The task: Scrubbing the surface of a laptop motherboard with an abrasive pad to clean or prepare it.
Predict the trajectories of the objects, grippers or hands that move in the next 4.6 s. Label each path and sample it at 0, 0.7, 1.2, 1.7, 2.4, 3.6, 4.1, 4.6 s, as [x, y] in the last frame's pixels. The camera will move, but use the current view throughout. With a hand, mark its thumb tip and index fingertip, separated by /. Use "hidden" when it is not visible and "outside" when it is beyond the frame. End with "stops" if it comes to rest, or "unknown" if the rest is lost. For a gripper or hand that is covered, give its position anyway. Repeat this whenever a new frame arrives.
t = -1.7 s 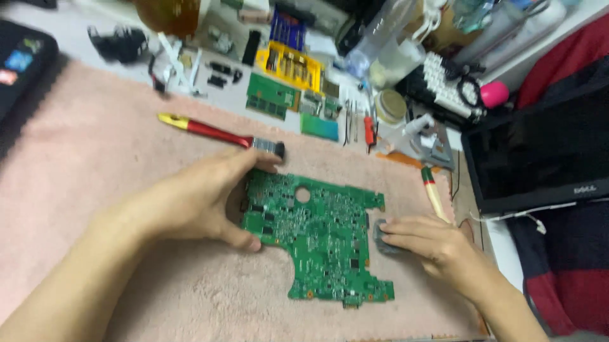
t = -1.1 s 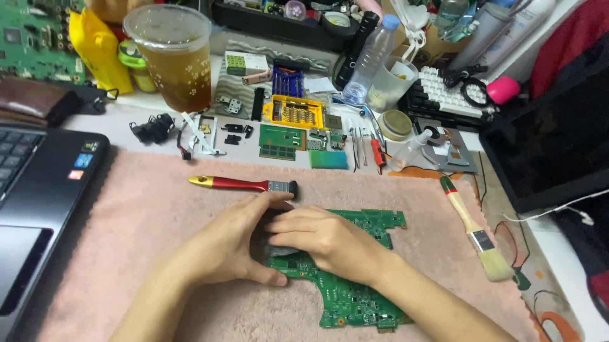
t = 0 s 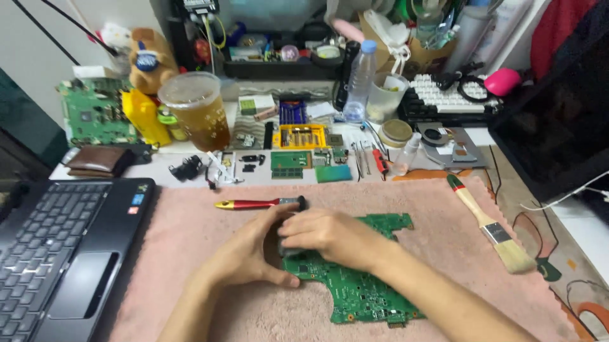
green laptop motherboard: [352, 280] [354, 266] [352, 269] [349, 265] [355, 264] [382, 260] [373, 259] [345, 265]
gray abrasive pad: [289, 247] [416, 242] [292, 239] [362, 229] [444, 196] [457, 203] [454, 206] [433, 209]
left hand: [296, 287]/[296, 205] [296, 286]/[298, 205] [298, 283]/[296, 200] [295, 284]/[298, 201] [320, 293]/[315, 205] [336, 301]/[311, 196] [330, 303]/[306, 199] [320, 307]/[295, 207]
right hand: [312, 240]/[283, 246] [432, 245]/[408, 243] [315, 231]/[287, 236] [386, 229]/[353, 229] [445, 206]/[452, 179] [473, 193]/[452, 191] [455, 206]/[449, 190] [425, 220]/[431, 205]

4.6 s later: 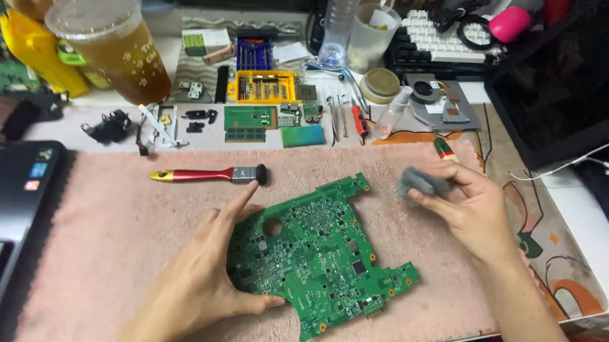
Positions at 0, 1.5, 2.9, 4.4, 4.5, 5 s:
green laptop motherboard: [314, 256] [301, 255] [313, 251] [312, 252] stops
gray abrasive pad: [422, 184] [362, 184] [378, 188] [357, 196] [345, 187] [332, 206]
left hand: [282, 306]/[252, 184] [290, 310]/[253, 189] [289, 309]/[279, 234] stops
right hand: [410, 197]/[420, 179] [369, 187]/[357, 174] [390, 193]/[370, 180] [371, 195]/[348, 189] [356, 189]/[337, 178] [349, 207]/[321, 200]

